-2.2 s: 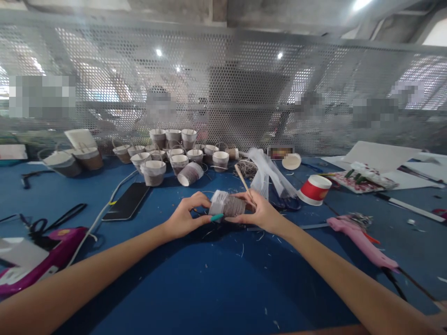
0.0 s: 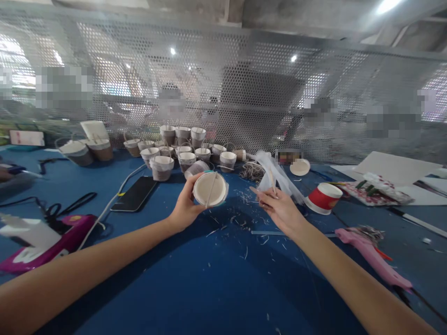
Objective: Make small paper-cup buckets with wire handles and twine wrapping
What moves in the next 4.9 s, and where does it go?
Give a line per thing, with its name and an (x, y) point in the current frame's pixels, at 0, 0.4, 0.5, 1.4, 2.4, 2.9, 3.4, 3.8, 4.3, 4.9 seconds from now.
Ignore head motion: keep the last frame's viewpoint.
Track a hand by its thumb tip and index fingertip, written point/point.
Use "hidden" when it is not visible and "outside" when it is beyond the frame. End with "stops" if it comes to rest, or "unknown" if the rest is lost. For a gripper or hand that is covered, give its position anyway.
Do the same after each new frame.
twine-wrapped paper cup bucket: (210, 190) (215, 199) (215, 199) (212, 195) (217, 209) (218, 211) (219, 212) (219, 212) (220, 212) (205, 183)
thin wooden stick: (265, 193) (260, 173) (259, 176) (253, 192) (238, 214) stops
left hand: (216, 205)/(205, 175) (215, 208)/(210, 181) (216, 210)/(210, 181) (214, 207)/(211, 182) (215, 225)/(221, 199) (216, 226)/(221, 201) (217, 228)/(222, 202) (217, 229)/(223, 201) (217, 230)/(224, 201) (211, 197)/(199, 174)
right hand: (256, 192)/(274, 199) (255, 192)/(273, 202) (255, 195)/(268, 203) (266, 193)/(263, 193) (259, 224)/(252, 219) (258, 224)/(253, 219) (259, 224)/(255, 222) (260, 224)/(256, 220) (258, 226)/(252, 222) (294, 180)/(283, 179)

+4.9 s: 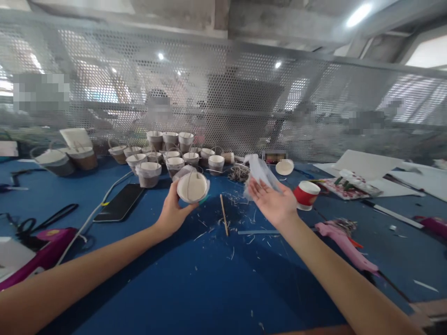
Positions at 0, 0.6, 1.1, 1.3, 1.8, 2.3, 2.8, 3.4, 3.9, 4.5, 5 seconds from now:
twine-wrapped paper cup bucket: (192, 187) (218, 180) (218, 174) (207, 175) stops
left hand: (198, 201)/(186, 178) (215, 191)/(207, 174) (214, 184)/(203, 164) (211, 185)/(201, 169) (217, 182)/(217, 191) (219, 177)/(215, 189) (223, 174)/(218, 188) (221, 177)/(225, 173) (237, 196)/(228, 202) (230, 196)/(218, 203) (225, 197)/(219, 206)
right hand: (275, 181)/(266, 179) (281, 173)/(263, 169) (273, 177)/(256, 172) (267, 179)/(250, 177) (249, 188)/(230, 189) (253, 186)/(232, 187) (251, 188)/(230, 189) (257, 185)/(255, 195) (248, 192)/(243, 199) (245, 198)/(233, 200) (245, 197)/(235, 201)

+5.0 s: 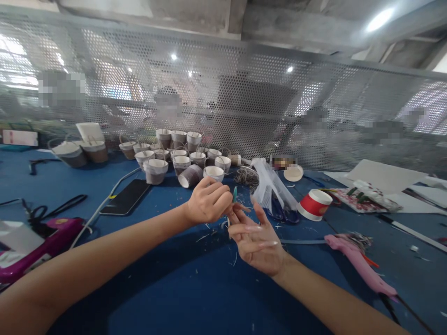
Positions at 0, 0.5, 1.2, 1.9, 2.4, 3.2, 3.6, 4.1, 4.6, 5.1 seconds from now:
left hand: (231, 200)/(224, 208) (223, 176)/(229, 177) (238, 208)/(242, 210) (232, 218)/(241, 211) (234, 214)/(235, 213) (226, 173)/(215, 186) (251, 212)/(260, 202) (251, 215)/(264, 210) (240, 213)/(253, 207) (240, 216)/(249, 209)
right hand: (251, 201)/(241, 204) (257, 193)/(249, 205) (254, 195)/(243, 215) (252, 196)/(237, 215) (252, 195)/(240, 212) (265, 187)/(263, 200) (262, 192)/(257, 203) (261, 195)/(261, 210) (260, 195)/(255, 210) (258, 195)/(252, 209)

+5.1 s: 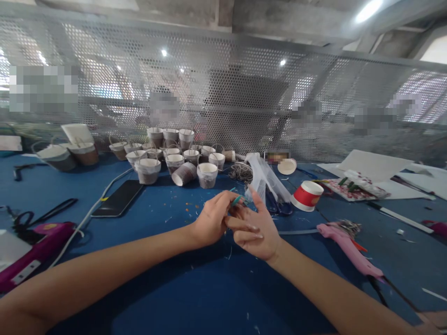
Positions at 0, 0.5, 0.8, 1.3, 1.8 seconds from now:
left hand: (233, 211)/(241, 203) (233, 211)/(237, 204) (235, 199)/(236, 200) (235, 198)/(238, 203) (227, 193)/(228, 202)
right hand: (250, 189)/(244, 203) (246, 189)/(242, 201) (244, 188)/(240, 197) (250, 186)/(244, 202) (243, 188)/(232, 204)

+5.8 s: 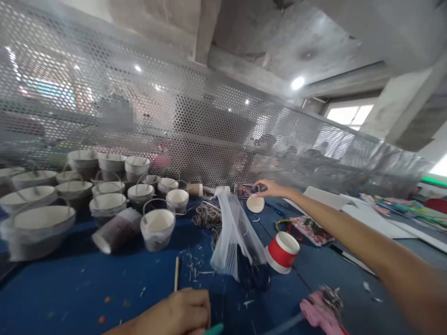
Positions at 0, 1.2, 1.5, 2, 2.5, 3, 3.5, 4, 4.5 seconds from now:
left hand: outside (192, 315)/(212, 303) (188, 316)/(211, 304) (183, 304)/(200, 273) (179, 320)/(176, 315) (168, 262)/(170, 269) (167, 287)/(158, 289) outside (168, 248)/(173, 249)
right hand: (256, 194)/(255, 188) (186, 311)/(193, 313) (183, 309)/(200, 309) (187, 295)/(193, 316) (185, 297)/(199, 320) (185, 305)/(194, 334) (219, 278)/(188, 269) outside/(175, 285) (236, 284)/(219, 252)

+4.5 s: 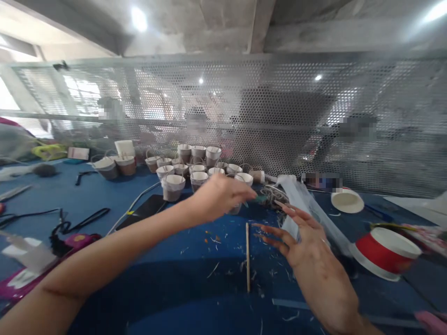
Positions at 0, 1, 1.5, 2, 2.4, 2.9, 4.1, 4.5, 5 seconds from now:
red paper cup: (384, 254) (384, 254) (384, 254) (384, 254) (381, 236) (387, 198) (261, 226) (248, 218) (245, 215)
left hand: (254, 195)/(255, 199) (230, 212)/(224, 213) unknown
right hand: (318, 231)/(295, 211) (268, 264)/(268, 249) (265, 285)/(255, 265) (349, 224)/(378, 207) (370, 225)/(384, 222) (363, 181)/(399, 188) (249, 229)/(262, 222) (267, 218)/(280, 209) (221, 328)/(218, 272)

